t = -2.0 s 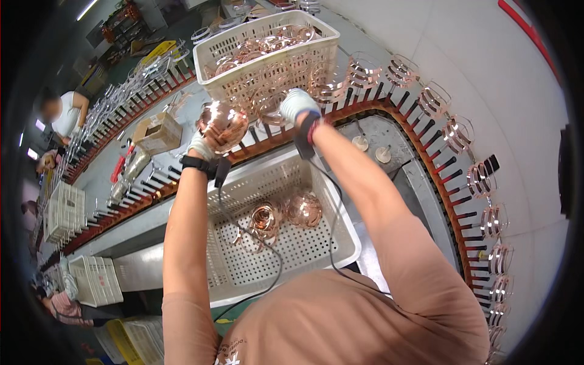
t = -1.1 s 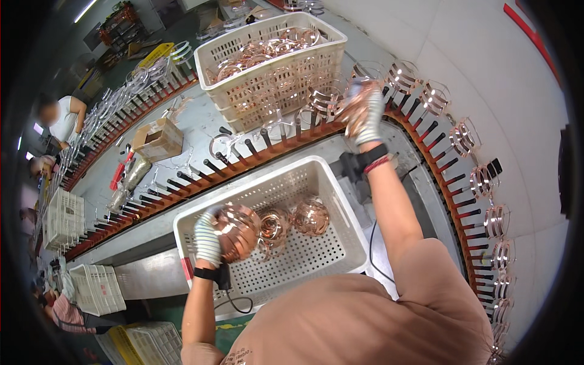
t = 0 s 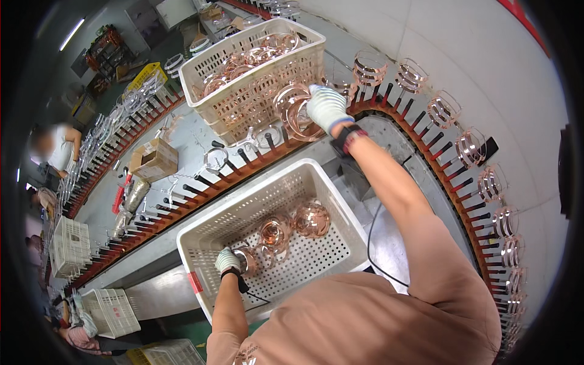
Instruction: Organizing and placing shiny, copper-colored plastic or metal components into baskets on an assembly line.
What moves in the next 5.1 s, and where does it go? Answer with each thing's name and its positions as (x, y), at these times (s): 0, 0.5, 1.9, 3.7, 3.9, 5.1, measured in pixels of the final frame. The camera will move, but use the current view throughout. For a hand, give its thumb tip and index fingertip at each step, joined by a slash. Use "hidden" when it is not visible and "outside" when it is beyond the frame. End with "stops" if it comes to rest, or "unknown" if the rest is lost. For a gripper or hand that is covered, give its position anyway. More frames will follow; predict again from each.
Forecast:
bunch of copper ring frames: (245, 261) (251, 247) (247, 252) (246, 252) (246, 251) hidden
bunch of copper ring frames: (299, 111) (327, 93) (341, 85) (332, 111) (295, 210) (284, 226)
left hand: (234, 256)/(230, 253) (246, 244)/(234, 234) (245, 252)/(238, 247) (244, 258)/(240, 253) (240, 259)/(235, 252) (259, 182)/(266, 180)
right hand: (315, 101)/(309, 92) (334, 82)/(334, 80) (346, 86)/(349, 85) (341, 98)/(328, 81) (297, 195)/(286, 186) (350, 73)/(341, 88)

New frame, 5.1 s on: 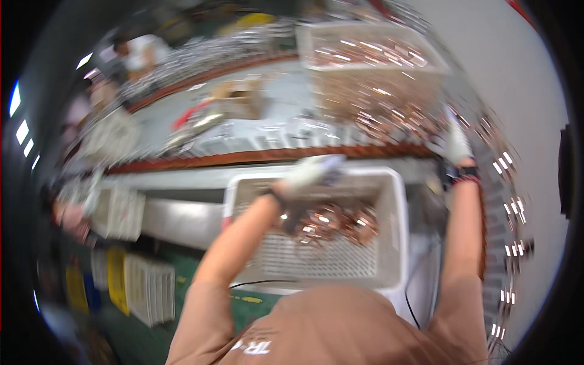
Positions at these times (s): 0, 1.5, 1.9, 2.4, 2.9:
bunch of copper ring frames: hidden (452, 132) (442, 123) (446, 113) (482, 133)
bunch of copper ring frames: hidden hidden hidden (360, 112) (352, 137)
left hand: (339, 162)/(341, 164) (291, 215)/(291, 211) (305, 214)/(300, 209) (351, 100)/(344, 119) (351, 119)/(353, 112)
right hand: (450, 108)/(434, 118) (465, 126)/(465, 120) (444, 125)/(445, 123) (457, 118)/(457, 114) (495, 128)/(491, 124)

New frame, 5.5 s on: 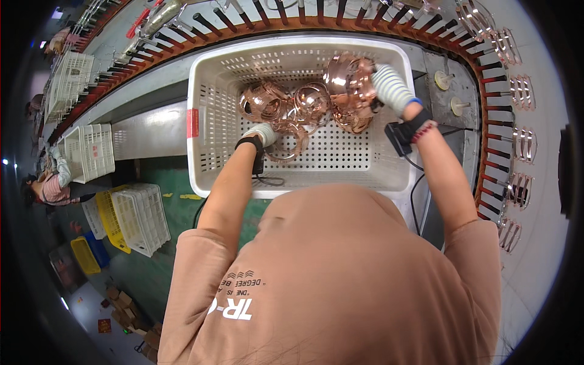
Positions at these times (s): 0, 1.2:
bunch of copper ring frames: (286, 139) (260, 93)
left hand: (276, 132)/(273, 131) (288, 97)/(276, 83)
right hand: (364, 77)/(369, 79) (402, 140)/(401, 124)

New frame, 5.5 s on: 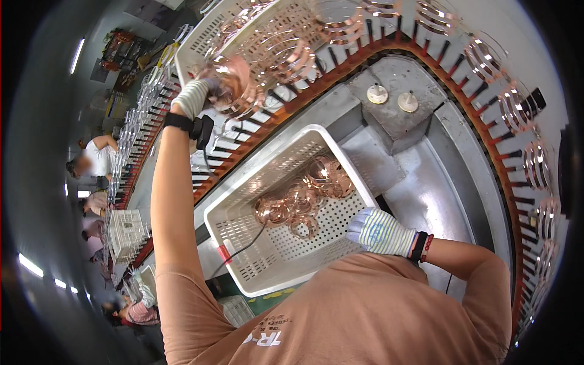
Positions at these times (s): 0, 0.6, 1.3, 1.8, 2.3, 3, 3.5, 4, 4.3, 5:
bunch of copper ring frames: (228, 84) (227, 75) (246, 72) (230, 65) (240, 93) (294, 60) (226, 169) (286, 191) (298, 193) (298, 193)
left hand: (224, 83)/(228, 83) (218, 83)/(222, 81) (232, 78)/(238, 74) (217, 79)/(223, 68) (227, 93)/(227, 94) (291, 71)/(293, 72) (212, 157)/(224, 146) (282, 190)/(283, 190) (260, 171)/(260, 172) (216, 106)/(221, 105)
right hand: (360, 238)/(358, 234) (361, 240)/(362, 237) (359, 237)/(356, 233) (361, 240)/(356, 232) (357, 245)/(352, 238) (389, 248)/(381, 241) (356, 230)/(347, 227) (362, 233)/(354, 228) (358, 231)/(351, 228) (362, 222)/(355, 217)

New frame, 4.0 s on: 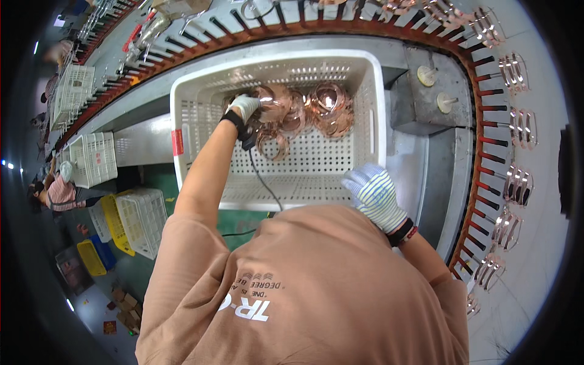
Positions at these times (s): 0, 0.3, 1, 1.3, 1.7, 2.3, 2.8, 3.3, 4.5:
bunch of copper ring frames: (274, 104) (286, 113) stops
bunch of copper ring frames: hidden hidden outside outside outside outside (259, 68) (266, 60) (253, 70)
bunch of copper ring frames: hidden hidden hidden hidden outside outside (453, 2) (462, 18) outside
left hand: (270, 101)/(267, 101) (269, 68)/(264, 69) outside outside outside outside (247, 54)/(255, 43) (255, 44)/(252, 40) (241, 55)/(241, 48)
right hand: (358, 194)/(351, 185) (357, 191)/(351, 184) (368, 184)/(362, 175) (430, 39)/(422, 34) outside outside/(406, 5) outside (469, 10)/(468, 7) outside

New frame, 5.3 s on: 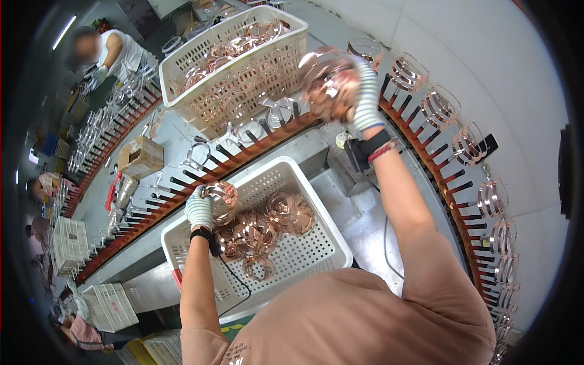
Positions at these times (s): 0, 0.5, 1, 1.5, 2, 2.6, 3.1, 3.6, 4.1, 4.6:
bunch of copper ring frames: (219, 203) (215, 210) (220, 202) (205, 217) (206, 234) (209, 235) (192, 237) (232, 276) (217, 293) (217, 293)
bunch of copper ring frames: (329, 86) (287, 93) (315, 78) (255, 119) (346, 66) (298, 95) (268, 220) (296, 248) (277, 274) (277, 274)
copper ring frame: hidden hidden hidden hidden hidden hidden hidden hidden (186, 163) (173, 156)
left hand: (207, 195)/(203, 187) (207, 199)/(206, 192) (211, 189)/(210, 181) (197, 206)/(196, 202) (208, 207)/(208, 203) (216, 199)/(215, 192) (189, 225)/(184, 215) (225, 268)/(224, 267) (200, 218)/(205, 215) (158, 158)/(160, 152)
right hand: (345, 64)/(338, 64) (311, 80)/(313, 76) (342, 67)/(335, 68) (274, 95)/(268, 86) (349, 80)/(339, 75) (331, 73)/(321, 82) (267, 206)/(261, 195) (286, 237)/(289, 235) (280, 252)/(282, 241) (298, 272)/(299, 266)

